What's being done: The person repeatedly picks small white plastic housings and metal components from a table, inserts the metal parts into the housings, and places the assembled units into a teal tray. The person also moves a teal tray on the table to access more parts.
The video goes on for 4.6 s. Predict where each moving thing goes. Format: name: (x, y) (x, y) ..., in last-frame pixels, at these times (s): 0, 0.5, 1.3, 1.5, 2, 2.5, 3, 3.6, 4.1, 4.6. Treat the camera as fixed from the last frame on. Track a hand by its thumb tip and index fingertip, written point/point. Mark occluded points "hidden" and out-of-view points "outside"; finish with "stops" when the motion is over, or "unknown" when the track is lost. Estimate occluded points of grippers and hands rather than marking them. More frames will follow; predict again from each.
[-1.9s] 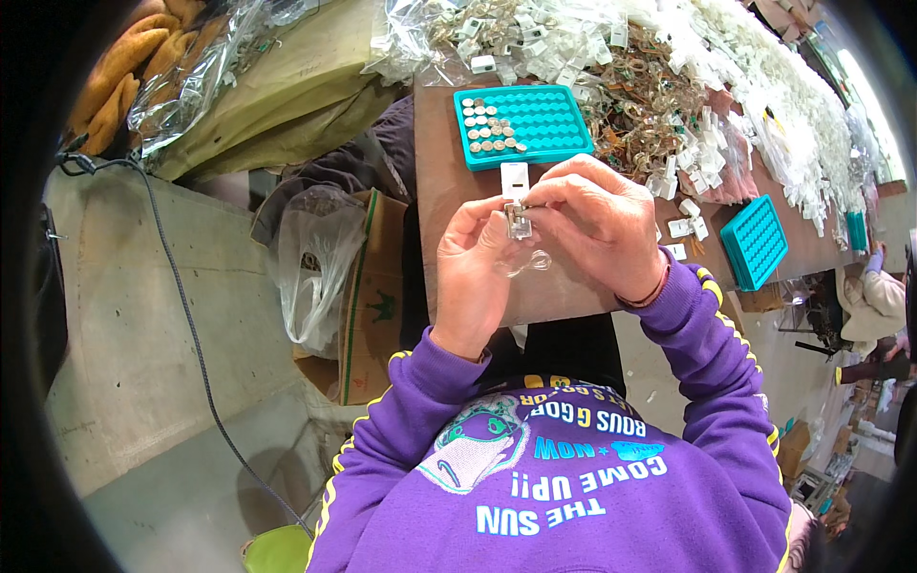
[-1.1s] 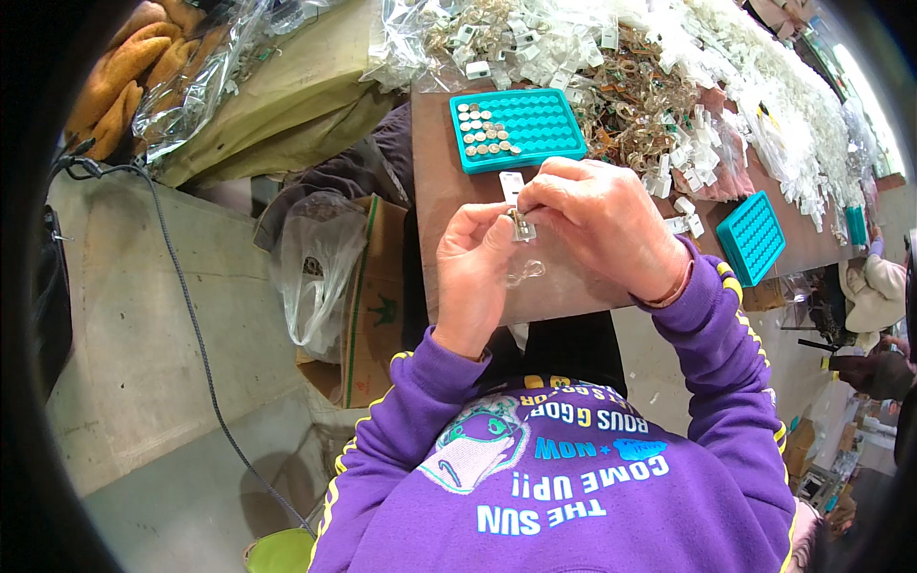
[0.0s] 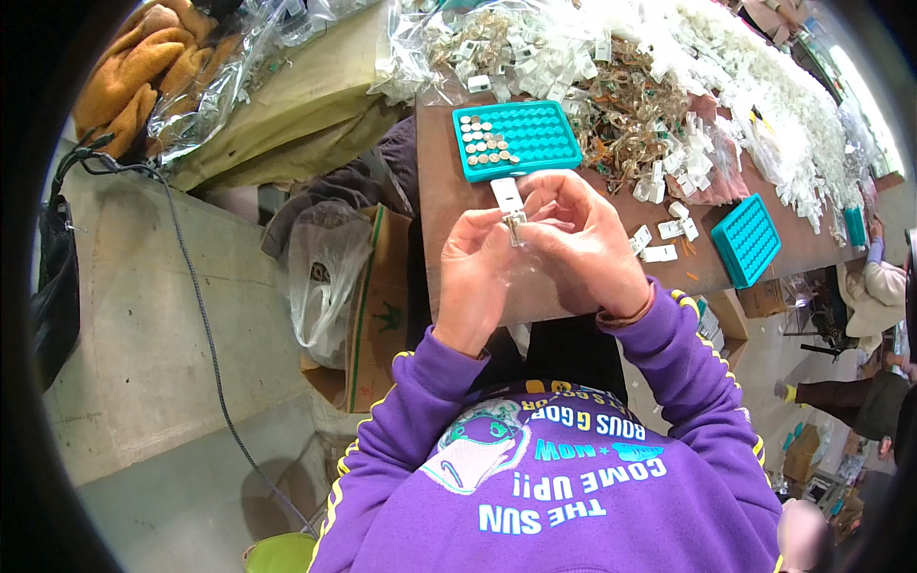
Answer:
white plastic hinged housing: (510, 205) (523, 230) (528, 224) (521, 224) (517, 230) (524, 234) (536, 234) (548, 237) stops
coiled wire light with circuit board: (521, 266) (521, 281) (526, 275) (538, 272) (537, 273) (543, 276) stops
small clear plastic tab: hidden hidden hidden hidden hidden (727, 170) (690, 179) (551, 224) stops
left hand: (497, 225)/(503, 211) (497, 221)/(524, 205) (504, 223)/(523, 207) (504, 222)/(512, 203) (501, 228)/(510, 212) (505, 232)/(515, 216) (517, 229)/(530, 216) (531, 229)/(546, 213) stops
right hand: (524, 225)/(521, 194) (530, 241)/(526, 219) (566, 266)/(577, 229) (634, 268)/(641, 245) (711, 179)/(709, 170) (729, 172)/(726, 173) (699, 178)/(695, 174) (564, 238)/(556, 217) (567, 229)/(570, 218) (561, 233)/(565, 225)

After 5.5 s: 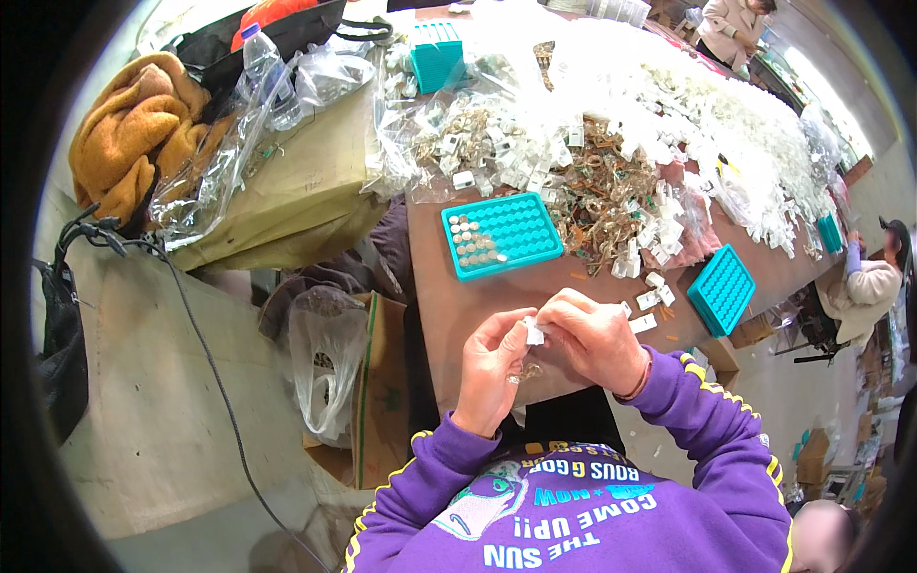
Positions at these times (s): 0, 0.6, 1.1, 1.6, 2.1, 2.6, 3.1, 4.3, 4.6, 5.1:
white plastic hinged housing: (533, 331) (557, 359) hidden hidden hidden hidden hidden hidden hidden hidden
white plastic hinged housing: hidden hidden hidden (590, 105) (539, 310) (523, 306) (521, 326) (525, 319) (534, 348) (536, 357)
coiled wire light with circuit board: hidden hidden hidden hidden hidden hidden (652, 196) (582, 339) (575, 323) (577, 337)
left hand: (520, 324)/(533, 309) (549, 364)/(562, 349) (532, 148)/(535, 140) (579, 111)/(579, 102) (521, 309)/(528, 307) (504, 318)/(513, 307) (528, 341)/(519, 301) (543, 333)/(547, 310) (565, 350)/(545, 339) (558, 357)/(550, 358)
right hand: (545, 336)/(543, 318) (596, 335)/(603, 321) (629, 367)/(632, 363) (629, 381)/(631, 376) (664, 227)/(665, 223) (667, 220)/(664, 212) (671, 186)/(672, 174) (594, 315)/(584, 295) (586, 317)/(580, 301) (591, 310)/(584, 306)

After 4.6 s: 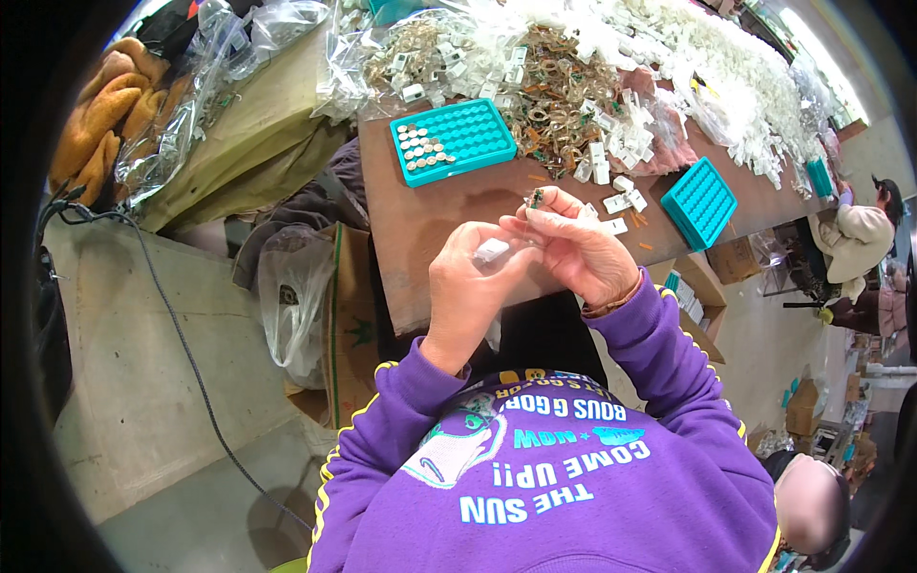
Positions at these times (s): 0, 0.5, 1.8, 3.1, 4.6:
white plastic hinged housing: (490, 252) (493, 263) (494, 218) (495, 228) (497, 228)
coiled wire light with circuit board: (532, 222) (535, 238) (550, 252) (512, 258) (510, 257)
left hand: (524, 253)/(502, 243) (517, 262)/(509, 263) (494, 229)/(504, 208) (503, 251)/(489, 242) (491, 239)/(489, 237)
right hand: (542, 213)/(535, 197) (547, 207)/(541, 203) (550, 226)/(537, 225) (525, 264)/(524, 263) (519, 272)/(518, 267)

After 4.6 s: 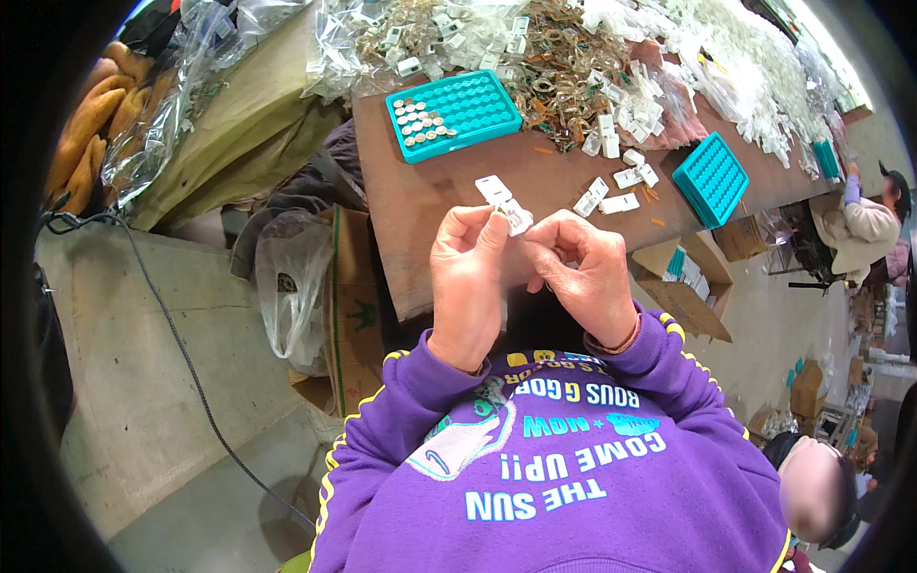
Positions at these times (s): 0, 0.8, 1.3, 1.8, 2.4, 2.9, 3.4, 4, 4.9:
white plastic hinged housing: (504, 205) (439, 183) (432, 174) (432, 177) (439, 175) stops
coiled wire light with circuit board: (519, 235) (479, 234) (473, 232) (467, 230) (469, 233) (467, 236) stops
silver button battery: hidden hidden hidden (422, 104) (443, 181) (447, 187) hidden hidden hidden
silver button battery: hidden hidden hidden hidden hidden hidden hidden (436, 119) (448, 187)
left hand: (498, 216)/(495, 214) (428, 194)/(438, 187) (425, 189)/(423, 182) (424, 194)/(425, 184) (430, 190)/(433, 178) (436, 188)/(442, 178) (430, 192)/(439, 180) (423, 191)/(431, 180) (432, 189)/(435, 179)
right hand: (528, 251)/(527, 246) (494, 211)/(489, 189) (431, 103)/(430, 96) (423, 103)/(421, 96) (459, 189)/(456, 173) (468, 194)/(461, 184) (465, 196)/(448, 183) (441, 112)/(439, 106) (473, 206)/(454, 183)

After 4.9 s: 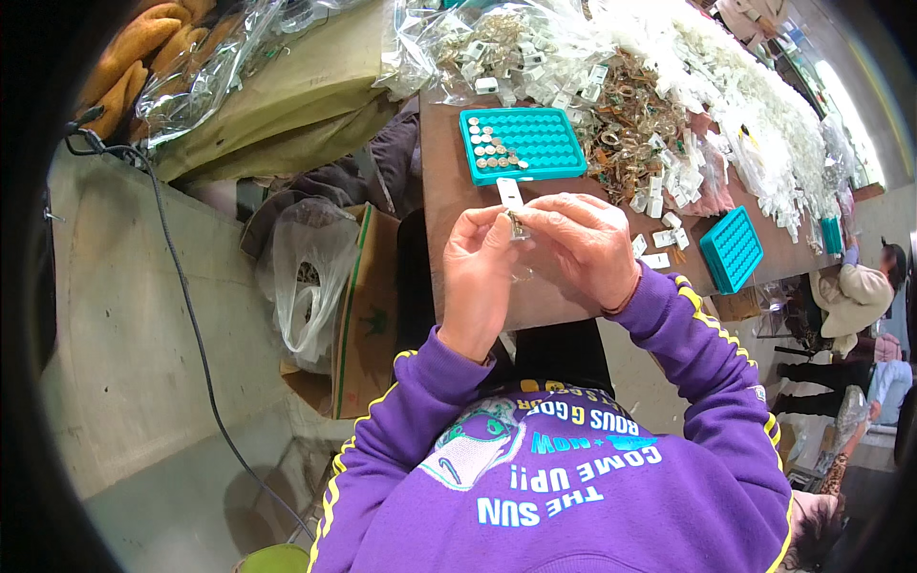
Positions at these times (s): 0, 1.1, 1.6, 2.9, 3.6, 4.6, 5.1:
white plastic hinged housing: (513, 206) (545, 239) (572, 245) (540, 236) (554, 234) (563, 238) (561, 240)
coiled wire light with circuit board: (523, 272) (544, 309) (569, 305) (551, 275) (558, 276) (552, 283) (551, 281)
small clear plastic tab: hidden hidden hidden (697, 184) (661, 198) (576, 230) (570, 229)
left hand: (499, 216)/(502, 206) (520, 224)/(547, 212) (559, 244)/(567, 229) (526, 237)/(529, 215) (539, 235)/(545, 215) (553, 230)/(563, 214) (549, 233)/(561, 220)
right hand: (534, 241)/(525, 216) (556, 266)/(556, 236) (576, 262)/(579, 239) (703, 186)/(702, 182) (670, 202)/(668, 196) (585, 234)/(585, 217) (579, 240)/(584, 232)

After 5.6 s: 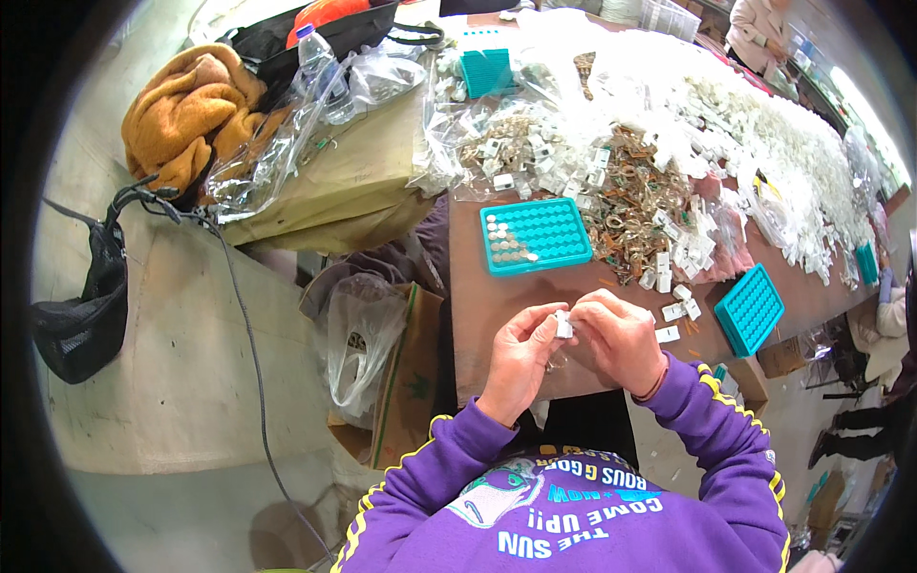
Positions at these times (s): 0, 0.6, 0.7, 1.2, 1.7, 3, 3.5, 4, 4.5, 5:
white plastic hinged housing: hidden hidden hidden hidden (663, 263) (507, 349) (521, 342) (518, 337) (504, 343) (520, 350)
tangled wire lights with circuit boards: hidden hidden hidden (602, 209) (559, 307) (580, 270) (588, 270) (595, 292) (571, 327) (575, 336)
left hand: (551, 320)/(565, 310) (569, 216)/(578, 194) (579, 227)/(586, 211) (590, 204)/(591, 200) (545, 284)/(545, 275) (513, 346)/(522, 334) (536, 334)/(530, 336) (551, 323)/(555, 290) (538, 327)/(543, 309) (559, 337)/(557, 324)
right hand: (581, 328)/(580, 316) (638, 359)/(639, 352) (637, 362)/(638, 355) (672, 321)/(678, 311) (658, 287)/(671, 254) (587, 264)/(589, 259) (608, 276)/(609, 272) (617, 312)/(622, 310) (594, 356)/(600, 349) (592, 356)/(599, 340)

